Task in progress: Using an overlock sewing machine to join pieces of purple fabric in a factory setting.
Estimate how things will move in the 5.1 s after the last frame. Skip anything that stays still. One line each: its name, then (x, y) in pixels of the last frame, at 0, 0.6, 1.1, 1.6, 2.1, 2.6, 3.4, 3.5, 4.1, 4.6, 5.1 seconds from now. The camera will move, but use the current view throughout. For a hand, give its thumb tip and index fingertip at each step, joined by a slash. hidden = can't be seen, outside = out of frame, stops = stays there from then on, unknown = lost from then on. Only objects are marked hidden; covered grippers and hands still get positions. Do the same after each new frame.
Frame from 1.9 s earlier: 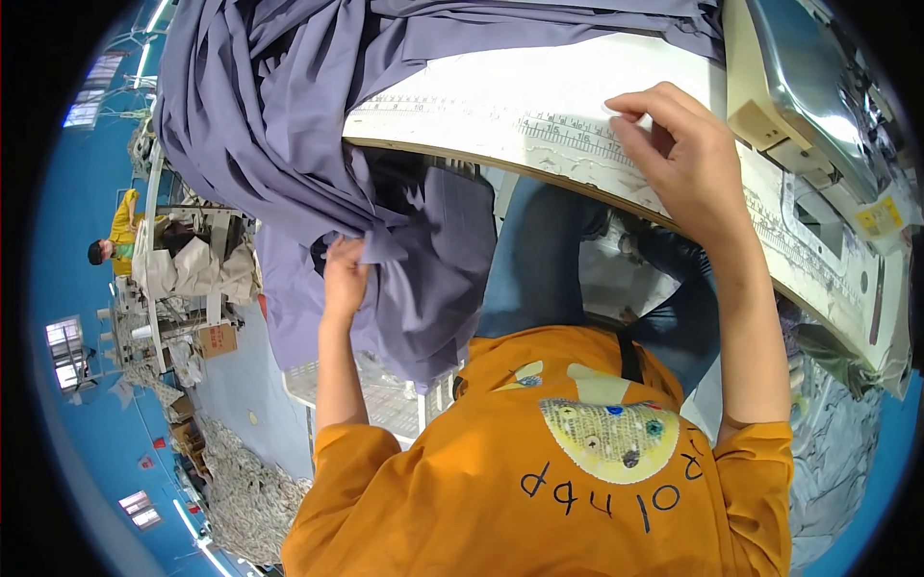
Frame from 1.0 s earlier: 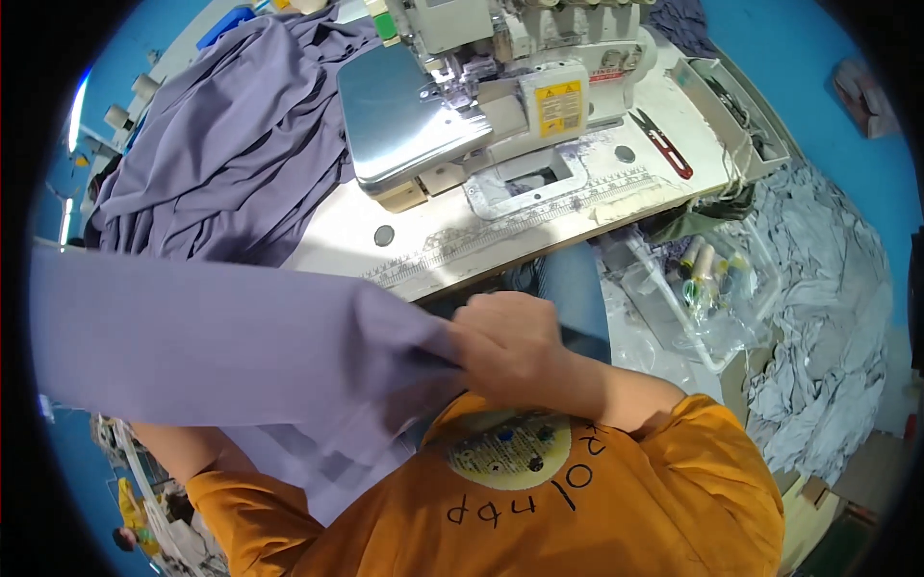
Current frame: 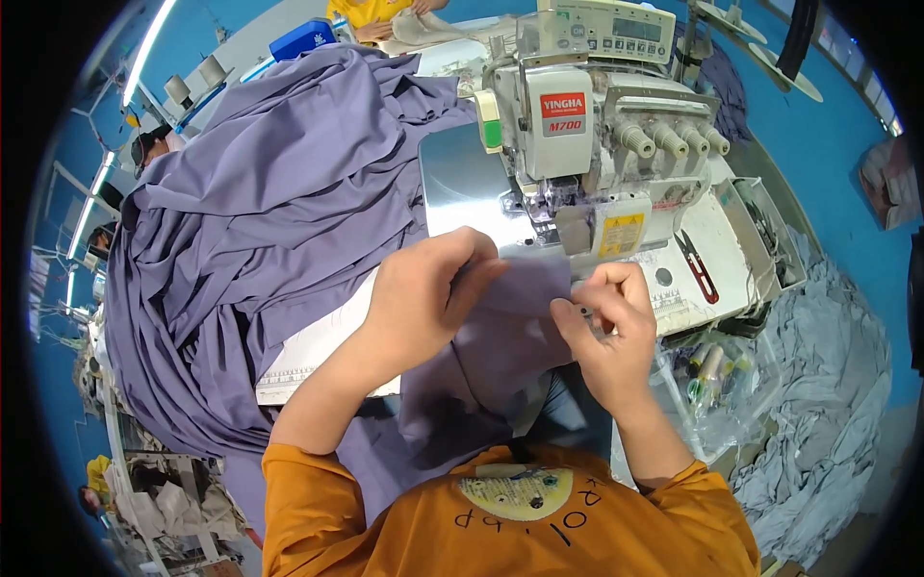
purple fabric piece: (484, 346) (487, 338) (487, 333) (447, 301) (417, 264) (396, 260) (393, 254) (362, 213) (366, 238) (364, 224) (399, 305)
left hand: (498, 268)/(486, 259) (509, 242)/(491, 231) (446, 388)/(421, 344) (371, 318)/(373, 307) (341, 179)/(341, 178) (332, 51)/(328, 54) (376, 67)/(360, 10) (483, 237)/(522, 178) (495, 285)/(523, 260) (493, 267)/(518, 241) (467, 178)/(470, 173)
right hand: (548, 311)/(566, 296) (548, 296)/(548, 292) (541, 281)/(552, 309) (544, 278)/(532, 301) (542, 279)/(535, 305) (543, 279)/(532, 302) (547, 275)/(535, 301) (551, 275)/(535, 300) (547, 292)/(550, 251) (545, 280)/(555, 245) (498, 213)/(490, 162)

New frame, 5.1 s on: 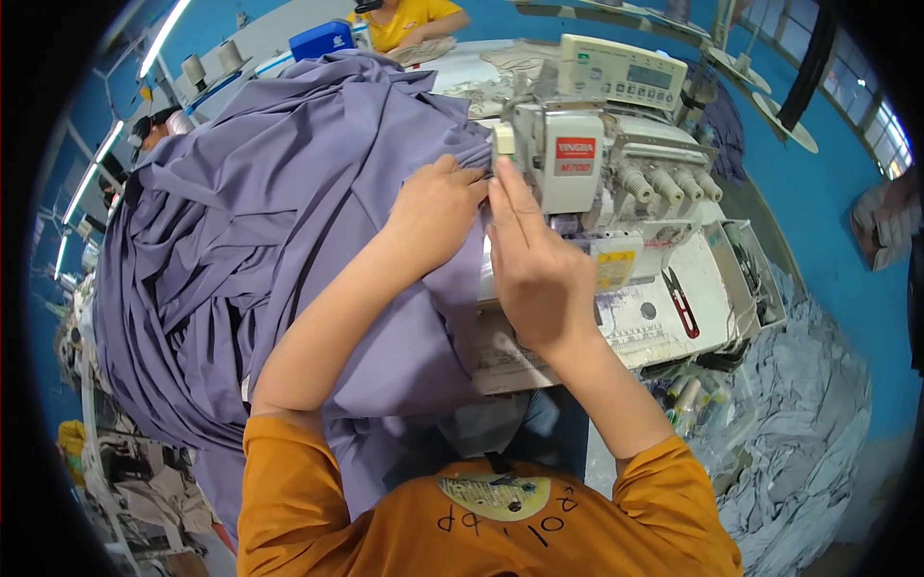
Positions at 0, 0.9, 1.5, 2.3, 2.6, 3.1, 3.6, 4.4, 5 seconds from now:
purple fabric piece: (390, 317) (407, 328) (384, 442) (238, 266) (330, 154) stops
purple fabric piece: hidden hidden (283, 489) (283, 489) (283, 489) (309, 498) (308, 481) (295, 498) (256, 544)
left hand: (471, 203)/(473, 198) (436, 417)/(418, 411) (343, 467)/(337, 458) (137, 269)/(128, 257) (223, 447)/(222, 451) (351, 512)/(350, 515) (258, 437)/(255, 439) (329, 479)/(331, 478) outside
right hand: (499, 241)/(497, 192) (400, 372)/(404, 360) (368, 489)/(366, 487) (284, 243)/(293, 207) (369, 350)/(364, 342) (380, 362)/(372, 355) (377, 362)/(372, 357) (376, 366)/(370, 360) (316, 470)/(290, 417)

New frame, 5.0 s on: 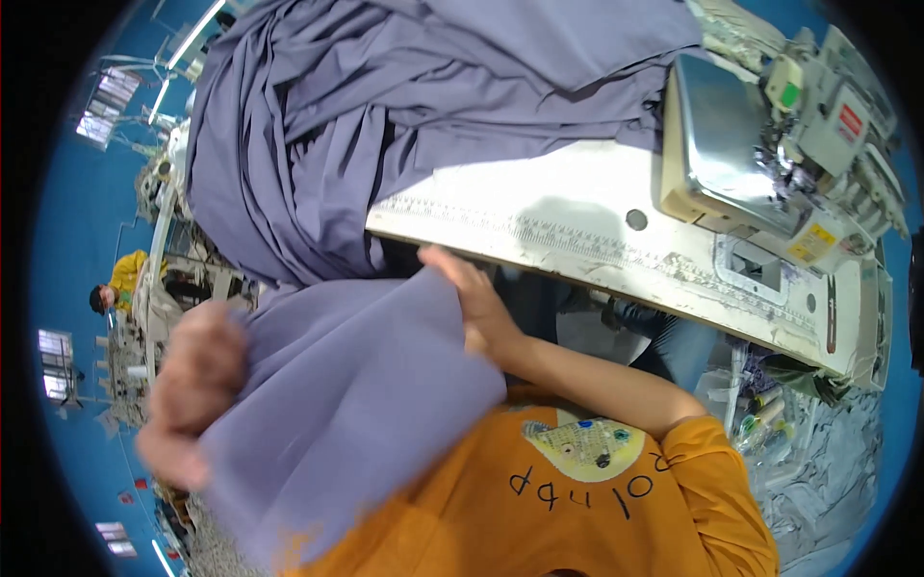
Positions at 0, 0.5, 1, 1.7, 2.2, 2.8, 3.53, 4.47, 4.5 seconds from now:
purple fabric piece: (346, 404) (547, 202) (628, 290) (672, 253) (654, 262) (686, 247) (681, 248) (683, 149) (682, 150)
left hand: (274, 490)/(198, 449) outside (724, 241)/(729, 218) (660, 168)/(710, 159) (650, 168)/(707, 153) (662, 192)/(710, 191) (660, 185)/(707, 183) outside/(723, 2) outside
right hand: (432, 324)/(431, 253) (675, 335)/(691, 311) (725, 302)/(773, 231) (778, 270)/(791, 259) (739, 246)/(745, 242) (784, 242)/(806, 229) (754, 243)/(734, 260) stops

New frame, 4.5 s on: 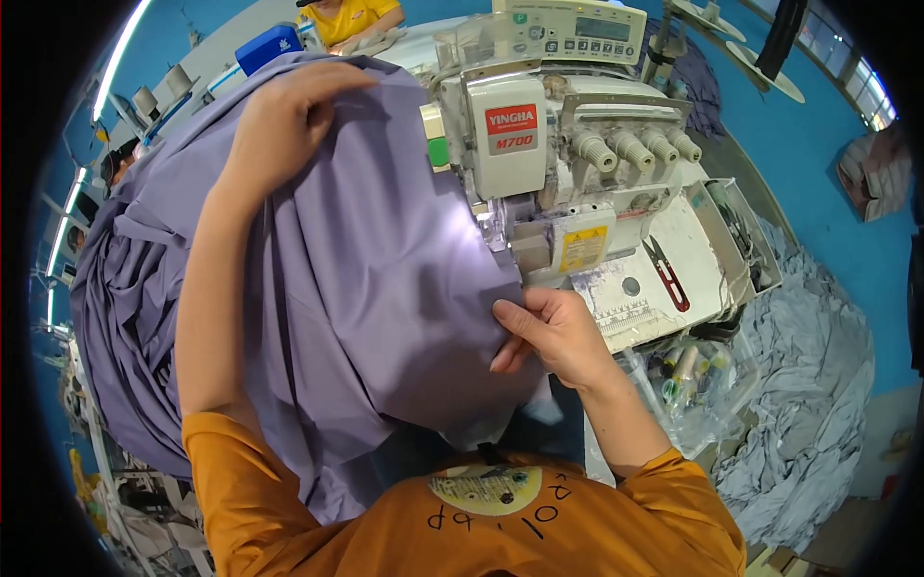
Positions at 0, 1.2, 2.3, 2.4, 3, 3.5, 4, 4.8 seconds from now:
purple fabric piece: (383, 274) (362, 241) (342, 235) (345, 231) (373, 309) (356, 306) (368, 331) (258, 385)
left hand: (318, 105)/(363, 77) (486, 338)/(513, 304) (452, 320)/(481, 288) (455, 306)/(481, 274) (427, 193)/(432, 184) (342, 213)/(303, 159) (412, 425)/(391, 416) (171, 502)/(167, 498)
right hand: (499, 304)/(496, 327) (514, 296)/(492, 313) (507, 309)/(503, 276) (506, 305)/(505, 276) (454, 229)/(441, 193) (442, 353)/(455, 323) (373, 394)/(366, 357) (257, 211)/(252, 202)

